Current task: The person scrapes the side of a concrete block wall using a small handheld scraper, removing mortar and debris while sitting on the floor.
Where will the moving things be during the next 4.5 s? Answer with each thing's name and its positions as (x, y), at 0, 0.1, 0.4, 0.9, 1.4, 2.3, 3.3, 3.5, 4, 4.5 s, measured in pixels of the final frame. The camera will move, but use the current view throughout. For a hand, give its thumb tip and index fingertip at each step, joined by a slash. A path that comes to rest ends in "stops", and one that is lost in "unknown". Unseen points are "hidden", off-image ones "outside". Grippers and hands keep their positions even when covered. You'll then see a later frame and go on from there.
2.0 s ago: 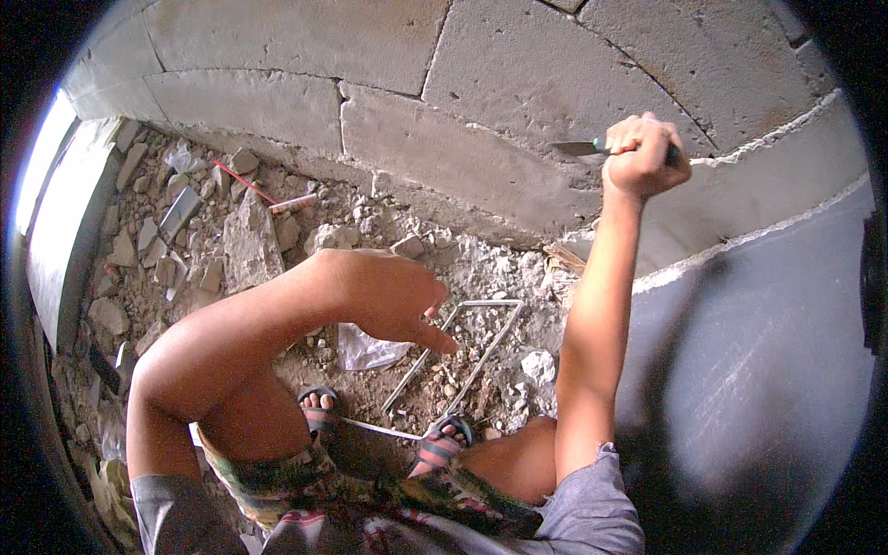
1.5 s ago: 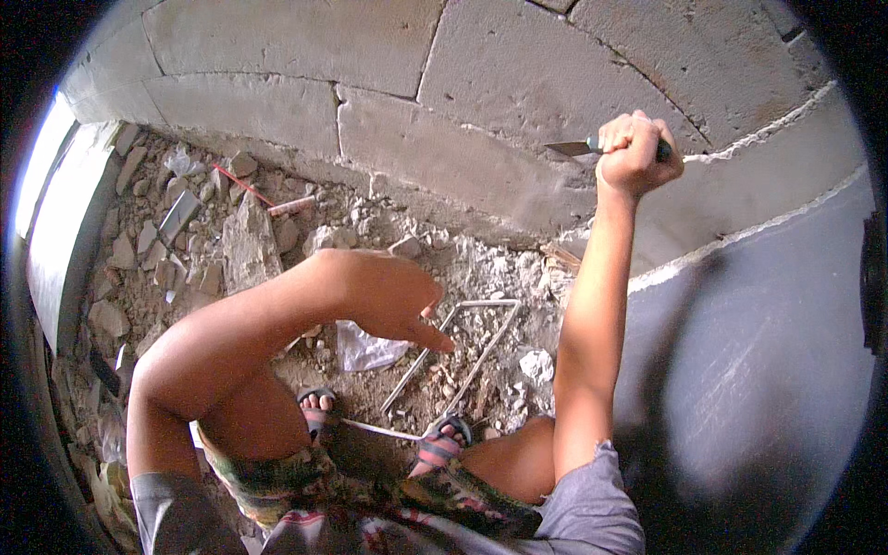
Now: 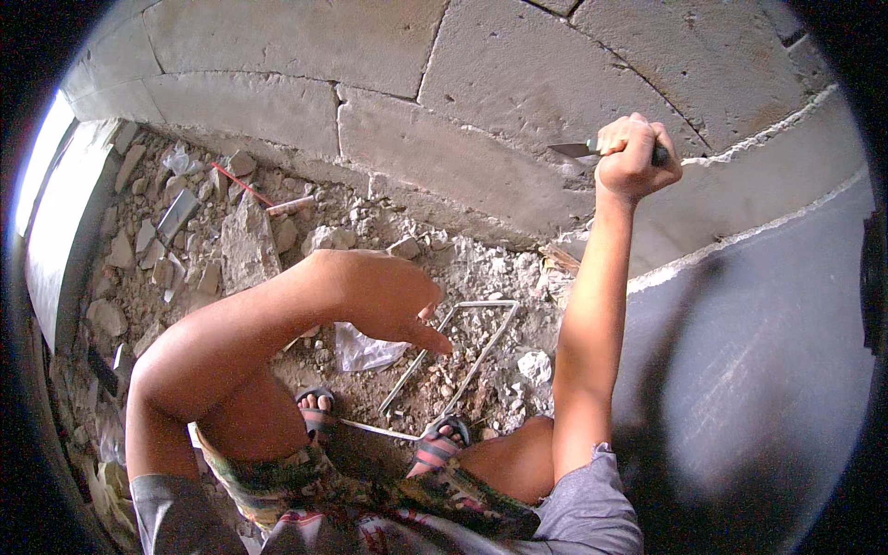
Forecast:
metal scraper with green and black handle: (598, 147) (609, 146) (618, 148) (637, 158) (612, 153) (623, 149) (595, 151) (605, 147) (624, 152) (633, 155)
right hand: (639, 118)/(629, 149) (649, 119)/(641, 152) (645, 118)/(634, 147) (684, 135)/(669, 164) (652, 123)/(641, 146) (669, 122)/(652, 140) (636, 114)/(622, 140) (641, 119)/(632, 149) (667, 126)/(659, 159) (670, 129)/(661, 155)

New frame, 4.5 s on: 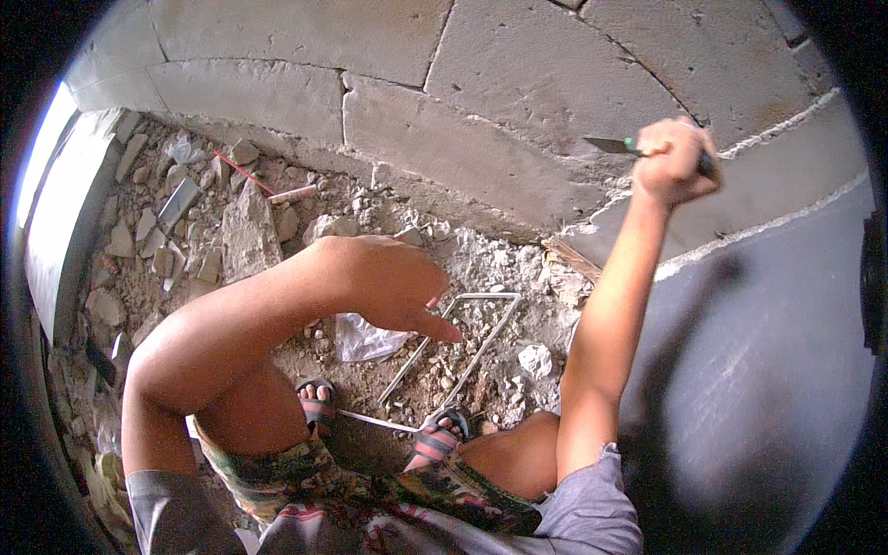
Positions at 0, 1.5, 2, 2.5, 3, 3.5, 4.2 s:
metal scraper with green and black handle: (637, 147) (616, 148) (595, 153) (634, 144) (605, 149) (637, 131) (612, 119)
left hand: (451, 336)/(404, 302) (454, 342)/(408, 305) (460, 342)/(414, 309) (457, 345)/(406, 311) (454, 344)/(400, 309) (450, 348)/(403, 309) (451, 357)/(410, 313)
right hand: (674, 123)/(665, 147) (652, 112)/(639, 133) (622, 117)/(616, 133) (674, 119)/(658, 139) (638, 108)/(626, 123) (696, 101)/(677, 132) (659, 90)/(639, 113)

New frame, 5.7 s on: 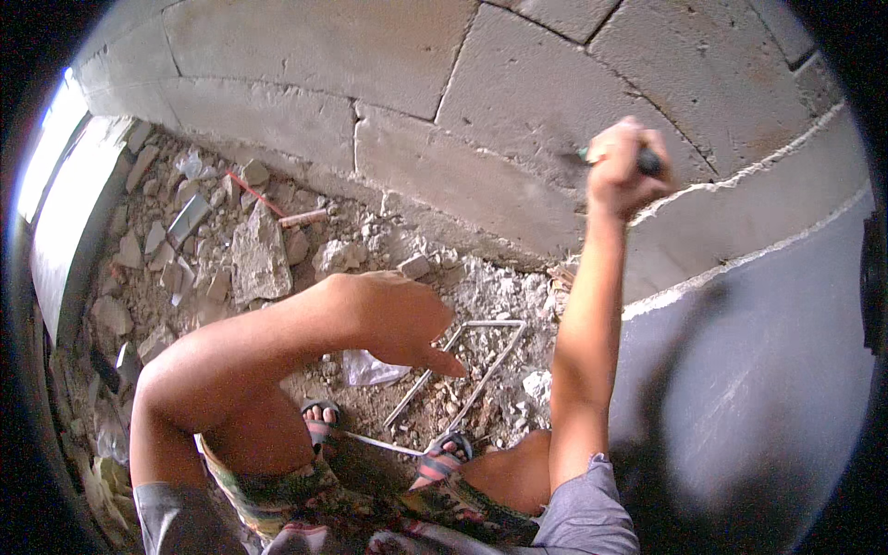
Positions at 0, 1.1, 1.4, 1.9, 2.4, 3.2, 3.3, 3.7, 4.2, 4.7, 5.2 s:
metal scraper with green and black handle: (590, 155) (606, 160) (622, 164) (620, 159) (607, 156) (601, 160) (626, 159) (603, 160) (622, 160) (611, 160) (582, 161)
right hand: (633, 120)/(616, 148) (658, 134)/(637, 156) (666, 134)/(646, 159) (664, 128)/(646, 153) (654, 121)/(639, 149) (652, 119)/(636, 147) (665, 123)/(649, 151) (658, 122)/(635, 147) (664, 126)/(644, 157) (656, 121)/(639, 145) (623, 116)/(614, 142)

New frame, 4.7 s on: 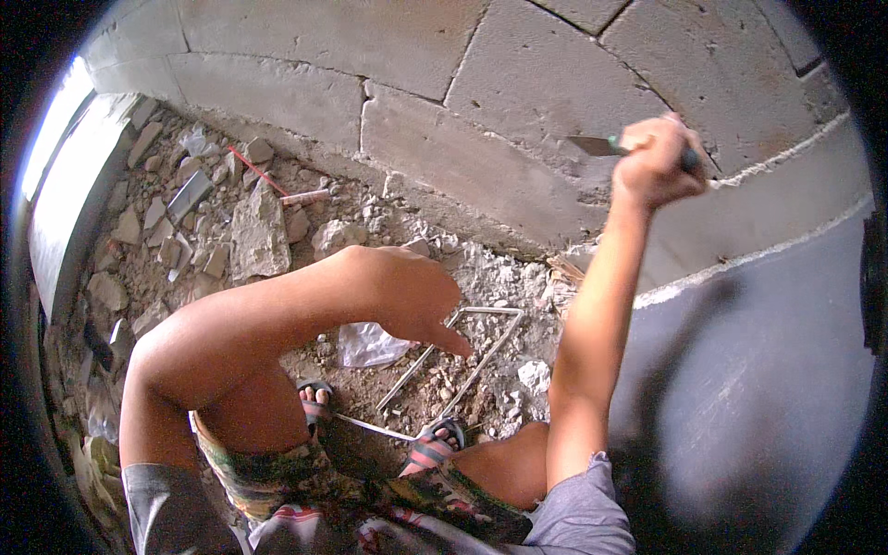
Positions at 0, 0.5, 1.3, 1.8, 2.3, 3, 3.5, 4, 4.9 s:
metal scraper with green and black handle: (619, 146) (590, 146) (600, 143) (602, 145) (634, 146) (605, 150) (581, 147) (592, 139) (578, 136)
right hand: (665, 111)/(647, 134) (633, 105)/(622, 129) (648, 104)/(631, 131) (650, 112)/(634, 133) (669, 123)/(651, 145) (648, 119)/(631, 138) (628, 107)/(615, 132) (642, 105)/(625, 131) (621, 89)/(605, 110)

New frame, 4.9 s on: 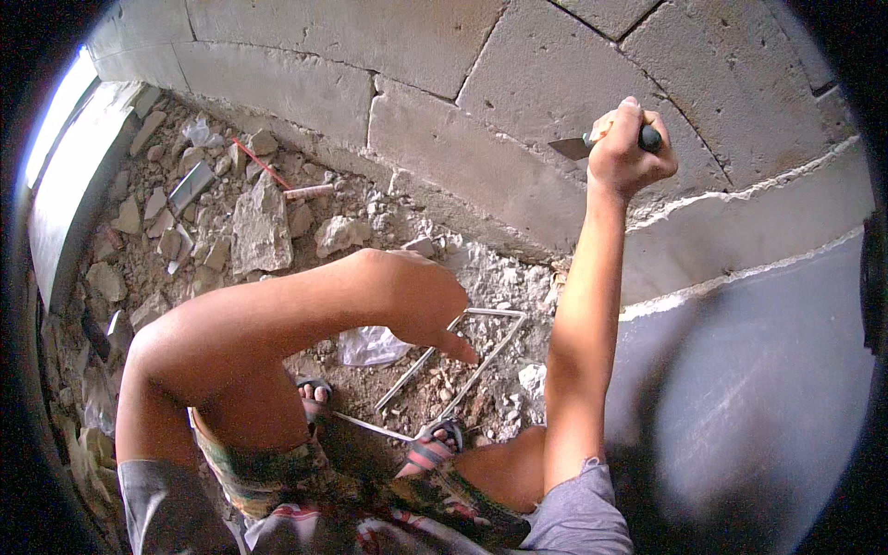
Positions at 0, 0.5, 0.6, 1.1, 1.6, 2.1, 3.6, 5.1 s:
metal scraper with green and black handle: (591, 142) (590, 136) (574, 148) (611, 153) (618, 154) (633, 153) (639, 162) (634, 166)
right hand: (637, 97)/(620, 117) (629, 97)/(612, 119) (613, 103)/(598, 121) (663, 124)/(642, 150) (673, 129)/(652, 151) (670, 126)/(654, 151) (678, 138)/(664, 162) (685, 139)/(667, 164)

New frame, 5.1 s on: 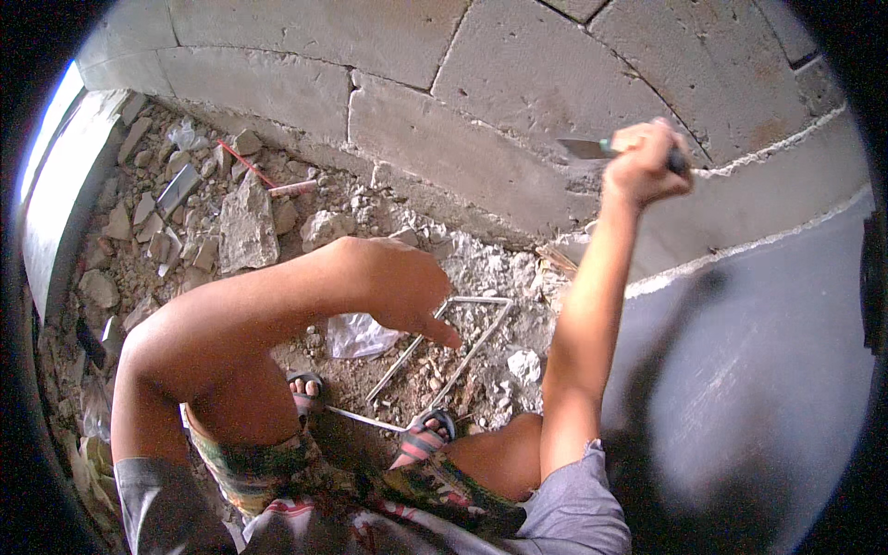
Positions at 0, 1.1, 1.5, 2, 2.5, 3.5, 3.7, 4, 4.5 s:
metal scraper with green and black handle: (612, 147) (583, 158) (668, 163) (648, 132) (599, 98) (568, 104) (583, 104) stops
left hand: (457, 342)/(401, 302) (461, 351)/(404, 312) (455, 361)/(408, 319) (445, 361)/(406, 318) (434, 351)/(395, 316) stops
right hand: (663, 119)/(646, 144) (617, 125)/(605, 148) (738, 141)/(718, 178) (720, 104)/(690, 130) (654, 57)/(633, 83) (626, 65)/(608, 93) (634, 71)/(617, 97) (646, 71)/(625, 97) (636, 68)/(619, 93)

